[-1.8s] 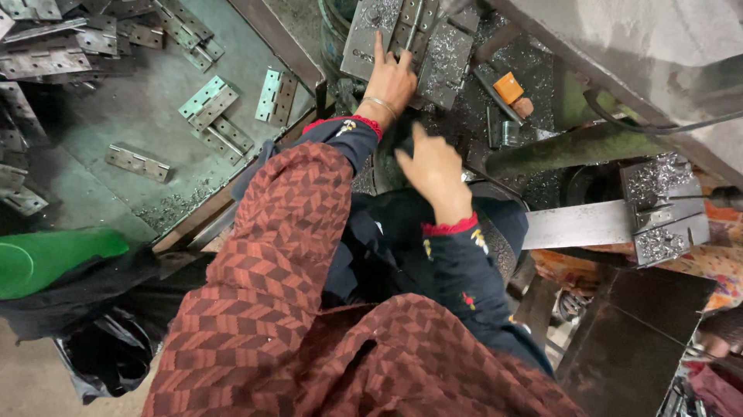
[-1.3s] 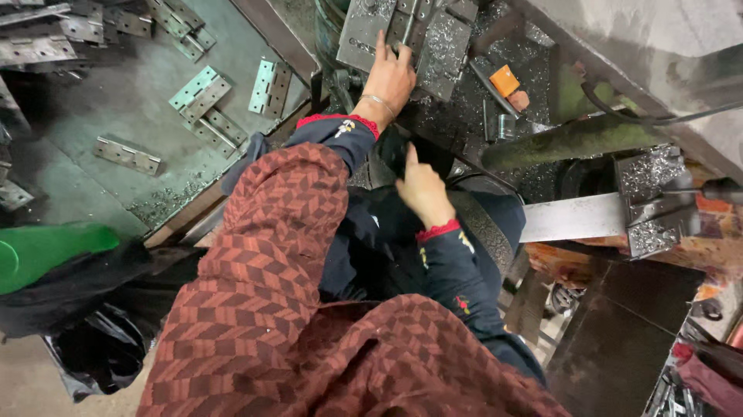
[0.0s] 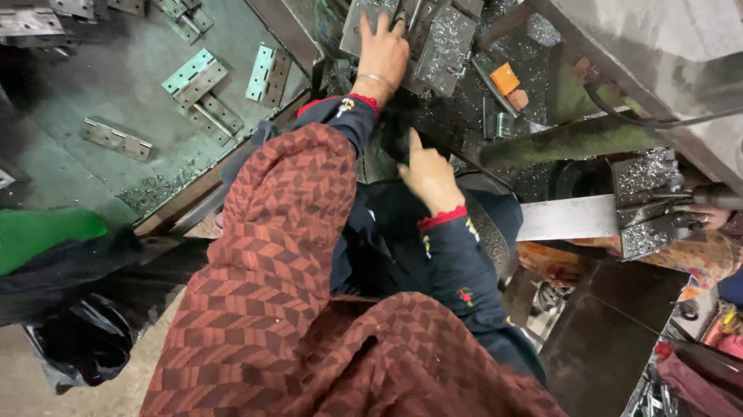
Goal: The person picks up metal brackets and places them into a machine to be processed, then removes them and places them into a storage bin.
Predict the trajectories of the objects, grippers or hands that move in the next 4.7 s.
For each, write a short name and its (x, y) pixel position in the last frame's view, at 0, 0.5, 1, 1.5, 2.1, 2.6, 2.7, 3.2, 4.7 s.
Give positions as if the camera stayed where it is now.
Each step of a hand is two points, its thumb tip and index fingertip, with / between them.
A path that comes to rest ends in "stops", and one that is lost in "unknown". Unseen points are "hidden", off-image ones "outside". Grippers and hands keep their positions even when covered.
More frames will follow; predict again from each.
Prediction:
steel butt hinge: (413, 21) (414, 18) (416, 6) (415, 10) (413, 28) (408, 66) (408, 66) (389, 60) (404, 39)
black machine crank handle: (398, 141) (397, 157) (389, 163) (391, 158) (396, 157) (412, 144) (410, 144) (410, 155) (391, 151)
left hand: (399, 50)/(398, 46) (400, 50)/(399, 43) (400, 42)/(398, 37) (406, 50)/(402, 42) (397, 64)/(393, 52) (383, 103)/(381, 93) (380, 103)/(380, 90) (393, 83)/(394, 68) (389, 65)/(386, 58)
right hand: (401, 171)/(416, 130) (392, 186)/(413, 148) (386, 196)/(405, 158) (394, 191)/(406, 152) (392, 179)/(415, 141) (402, 165)/(417, 134) (400, 163)/(416, 133) (402, 170)/(418, 143) (389, 182)/(404, 143)

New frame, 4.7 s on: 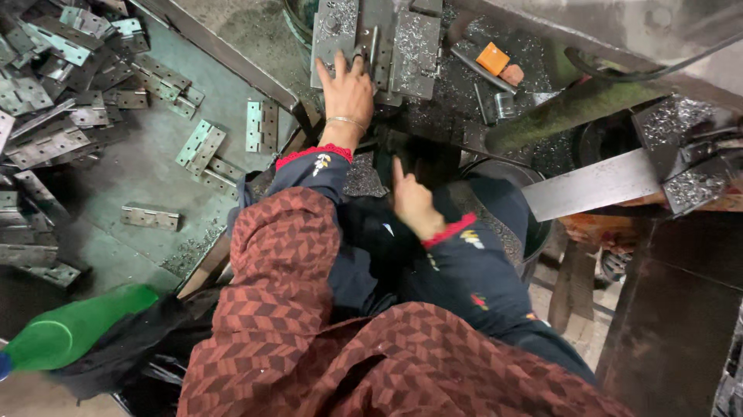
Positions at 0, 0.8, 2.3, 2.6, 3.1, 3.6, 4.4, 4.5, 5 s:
steel butt hinge: (373, 58) (364, 43) (240, 72) hidden hidden hidden hidden hidden hidden
steel butt hinge: (261, 125) (261, 125) (261, 125) (261, 125) (266, 132) (242, 65) (431, 66) (433, 69) (442, 66)
left hand: (364, 87)/(361, 81) (361, 77)/(359, 68) (244, 75)/(235, 67) (265, 139)/(252, 131) (264, 142)/(241, 133) (233, 86)/(199, 56) (391, 106)/(397, 96) (390, 108)/(401, 93) (389, 107)/(401, 91)
right hand: (394, 195)/(399, 154) (393, 202)/(398, 157) (395, 195)/(387, 159) (391, 191)/(384, 161) (392, 189)/(386, 163) (388, 185)/(383, 161) (398, 174)/(396, 148) stops

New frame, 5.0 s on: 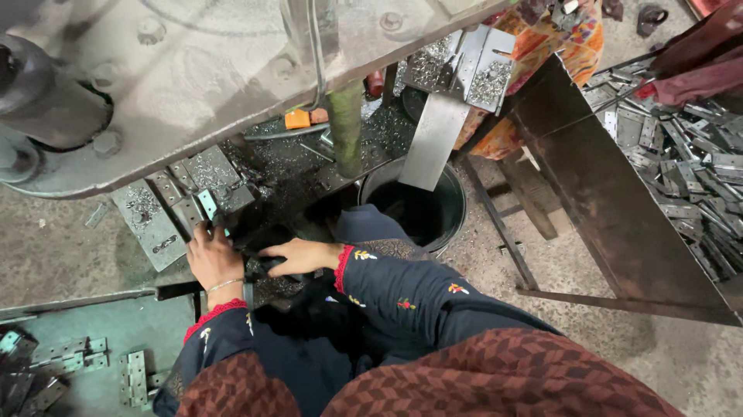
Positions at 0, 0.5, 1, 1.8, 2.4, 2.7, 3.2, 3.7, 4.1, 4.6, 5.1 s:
steel butt hinge: (199, 210) (198, 207) (196, 216) (194, 210) (184, 217) (194, 211) stops
black machine crank handle: (272, 264) (274, 266) (273, 270) (273, 269) (271, 265) (290, 270) (290, 270) (283, 283) (274, 288) stops
right hand: (272, 276)/(260, 254) (281, 282)/(261, 255) (282, 283)/(262, 263) (277, 282)/(259, 261) (276, 274)/(260, 245) (682, 243)/(688, 189) (368, 302)/(337, 276) (292, 308)/(268, 288) stops

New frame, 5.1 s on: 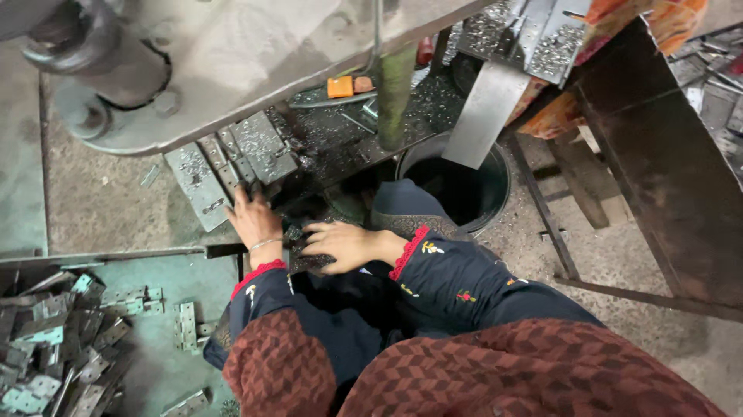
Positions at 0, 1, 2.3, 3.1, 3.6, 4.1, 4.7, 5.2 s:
black machine crank handle: (309, 247) (309, 244) (299, 227) (290, 225) (289, 223) (288, 220) (295, 230) (295, 184)
left hand: (264, 206)/(257, 182) (260, 205)/(252, 177) (255, 204)/(246, 180) (252, 204)/(245, 177) (251, 208)/(248, 183) (249, 207)/(247, 181) (248, 215)/(249, 188) (237, 211)/(239, 188)
right hand: (327, 273)/(305, 253) (327, 269)/(305, 251) (308, 262)/(284, 233) (306, 262)/(288, 235) (306, 258)/(288, 234) (307, 256)/(288, 233) (300, 269)/(285, 241) (286, 228)/(268, 207)

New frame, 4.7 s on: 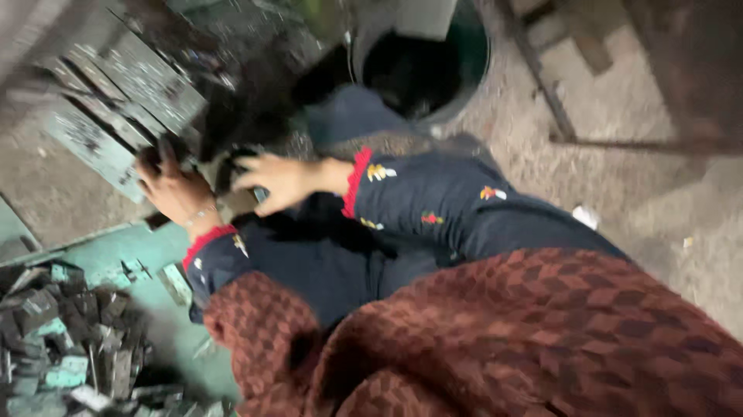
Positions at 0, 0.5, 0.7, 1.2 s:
black machine crank handle: (238, 174) (215, 117) (236, 134) (234, 162)
left hand: (179, 169)/(163, 137) (174, 163)/(161, 135) (169, 170)/(157, 146) (156, 173)/(153, 131)
right hand: (263, 215)/(234, 190) (230, 174)/(198, 154) (242, 189)/(212, 171) (244, 217)/(214, 192)

